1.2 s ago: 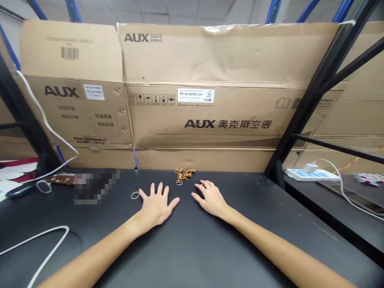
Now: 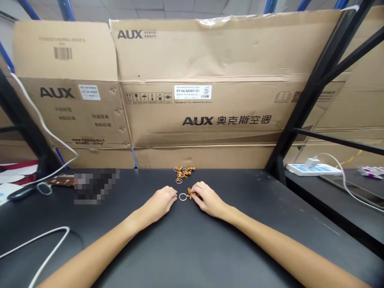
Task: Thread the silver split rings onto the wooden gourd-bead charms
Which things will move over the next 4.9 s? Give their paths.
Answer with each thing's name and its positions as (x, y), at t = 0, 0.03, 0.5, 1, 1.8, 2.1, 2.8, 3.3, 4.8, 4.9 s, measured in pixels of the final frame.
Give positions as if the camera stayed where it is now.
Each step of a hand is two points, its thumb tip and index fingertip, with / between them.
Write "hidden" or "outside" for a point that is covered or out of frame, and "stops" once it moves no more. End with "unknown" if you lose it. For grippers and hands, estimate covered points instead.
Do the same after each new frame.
left hand: (177, 197)/(181, 198) (177, 197)/(181, 198) (181, 200)/(177, 203) (179, 196)/(177, 200) (180, 191)/(182, 199) (182, 193)/(182, 203) (182, 193)/(181, 204) (182, 193)/(182, 203) (185, 198)/(180, 207) (184, 198)/(180, 207)
right hand: (193, 195)/(190, 196) (193, 195)/(190, 196) (192, 196)/(190, 196) (188, 191)/(185, 192) (188, 194)/(187, 192) (187, 197)/(186, 196) (186, 199)/(186, 197) (186, 199)/(183, 197) (187, 201)/(187, 204) (186, 202)/(187, 206)

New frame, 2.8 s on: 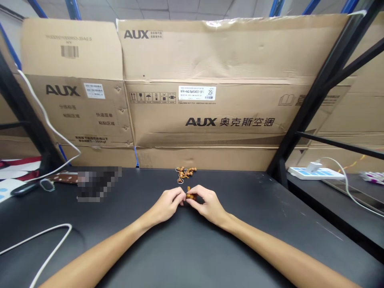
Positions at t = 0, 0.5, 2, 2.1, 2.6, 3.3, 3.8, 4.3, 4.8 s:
wooden gourd-bead charm: (190, 194) (190, 195) (193, 201) (193, 201) (184, 206) (185, 207) (184, 208) (188, 202) (189, 201)
left hand: (185, 193)/(184, 204) (185, 193)/(184, 203) (187, 199)/(182, 207) (187, 199)/(182, 207) (188, 199)/(182, 205) (189, 204)/(180, 209) (190, 202)/(190, 199) (189, 205)/(191, 197) (186, 204)/(188, 198)
right hand: (189, 199)/(188, 197) (189, 199)/(186, 197) (189, 201)/(190, 204) (188, 202)/(189, 206) (185, 205)/(184, 210) (185, 204)/(185, 209) (185, 203)/(186, 208) (188, 197)/(189, 204) (188, 195)/(191, 204)

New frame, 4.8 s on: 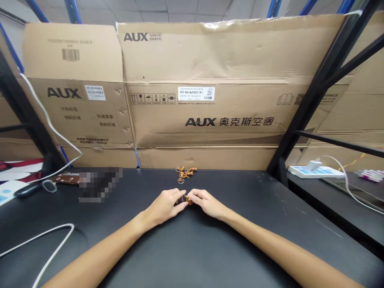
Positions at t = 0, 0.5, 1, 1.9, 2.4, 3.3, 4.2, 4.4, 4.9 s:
wooden gourd-bead charm: (189, 201) (192, 198) (188, 200) (192, 195) (190, 175) stops
silver split ring: (185, 198) (191, 201) (190, 200) (188, 199) (187, 180) stops
left hand: (186, 203)/(189, 198) (187, 207)/(191, 196) (187, 201)/(188, 202) (184, 200)/(185, 197) (180, 198)/(178, 187) stops
right hand: (188, 195)/(192, 203) (190, 190)/(194, 202) (189, 192)/(192, 203) (195, 186)/(193, 188) (190, 200)/(187, 189) (191, 201)/(188, 188) (190, 201)/(188, 188) (191, 201)/(188, 188) (188, 199)/(185, 184)

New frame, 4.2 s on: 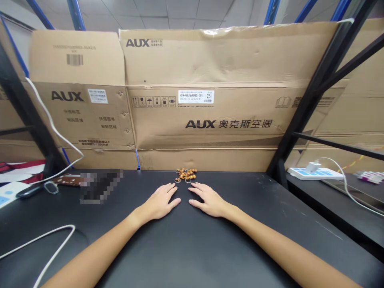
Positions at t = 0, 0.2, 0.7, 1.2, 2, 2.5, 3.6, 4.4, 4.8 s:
wooden gourd-bead charm: (190, 177) (190, 177) (190, 177) (186, 190) (190, 196) (189, 197) (190, 202) (185, 202) (183, 205)
silver split ring: (188, 181) (188, 181) (188, 181) (189, 196) (185, 200) (185, 197) (187, 197) (187, 201) (190, 195)
left hand: (180, 200)/(179, 188) (180, 200)/(179, 188) (180, 200)/(179, 188) (182, 201)/(188, 198) (182, 203)/(185, 202) (185, 203)/(186, 205) (184, 196)/(186, 204) (192, 208)/(191, 206) (189, 199)/(188, 207)
right hand: (191, 202)/(188, 189) (191, 202)/(188, 189) (188, 200)/(185, 185) (195, 194)/(185, 188) (191, 198)/(190, 198) (191, 196)/(191, 201) (187, 205)/(186, 202) (188, 198)/(182, 196) (192, 193)/(189, 196)

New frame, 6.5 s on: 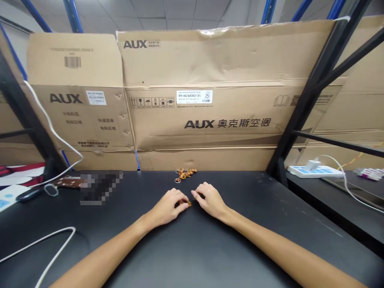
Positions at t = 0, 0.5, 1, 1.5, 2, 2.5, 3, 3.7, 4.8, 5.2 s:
wooden gourd-bead charm: (182, 176) (182, 176) (182, 176) (182, 176) (182, 177) (185, 199) (191, 201) stops
silver split ring: (178, 181) (178, 181) (178, 181) (178, 181) (180, 185) (185, 202) stops
wooden gourd-bead charm: (187, 203) (184, 203) (180, 206) (179, 212) (195, 187) (198, 187) (201, 186) stops
silver split ring: (194, 197) (191, 200) (172, 186) hidden hidden hidden hidden (167, 184) stops
left hand: (189, 204)/(190, 203) (193, 208)/(190, 209) (174, 190)/(173, 192) (172, 191)/(170, 191) (180, 195)/(184, 189) (183, 203)/(187, 200) (184, 205)/(187, 201) (186, 202)/(190, 199) (188, 207)/(188, 202) (189, 206)/(190, 193)
right hand: (193, 191)/(197, 199) (190, 198)/(194, 206) (187, 209)/(180, 204) (187, 216)/(175, 210) (198, 194)/(191, 193) (192, 200)/(189, 201) (192, 199)/(191, 202) (190, 202)/(189, 204) (190, 200)/(187, 202) (191, 199)/(188, 201)

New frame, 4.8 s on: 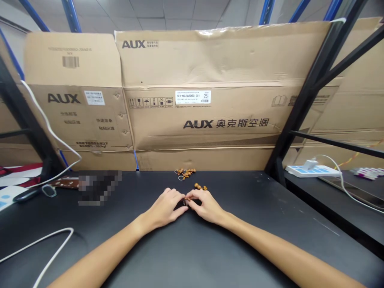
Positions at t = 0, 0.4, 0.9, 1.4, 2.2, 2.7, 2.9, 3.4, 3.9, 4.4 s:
wooden gourd-bead charm: (189, 201) (189, 201) (189, 201) (190, 200) (192, 193) (195, 189) (197, 188) (211, 187) stops
silver split ring: (185, 202) (185, 200) (185, 200) (185, 200) (173, 191) (170, 190) (170, 189) stops
wooden gourd-bead charm: (187, 174) (187, 174) (187, 174) (187, 174) (187, 174) (187, 174) (187, 174) (189, 198) (187, 199) (189, 194)
silver split ring: (181, 178) (181, 178) (181, 178) (181, 178) (181, 178) (181, 178) (183, 178) (184, 188) (185, 200) (186, 198)
left hand: (187, 208)/(187, 202) (187, 206)/(188, 193) (187, 207)/(188, 196) (188, 206)/(188, 196) (175, 194)/(176, 190) (172, 187)/(174, 185) (186, 188)/(186, 182) (186, 204)/(190, 202) (185, 204)/(187, 200) (185, 199)/(187, 194)
right hand: (188, 201)/(185, 202) (189, 199)/(187, 202) (189, 199)/(186, 201) (189, 198)/(186, 201) (194, 195)/(189, 189) (199, 188)/(193, 190) (200, 187)/(194, 189) (192, 197)/(184, 192) (190, 197)/(189, 200) (191, 194)/(191, 197)

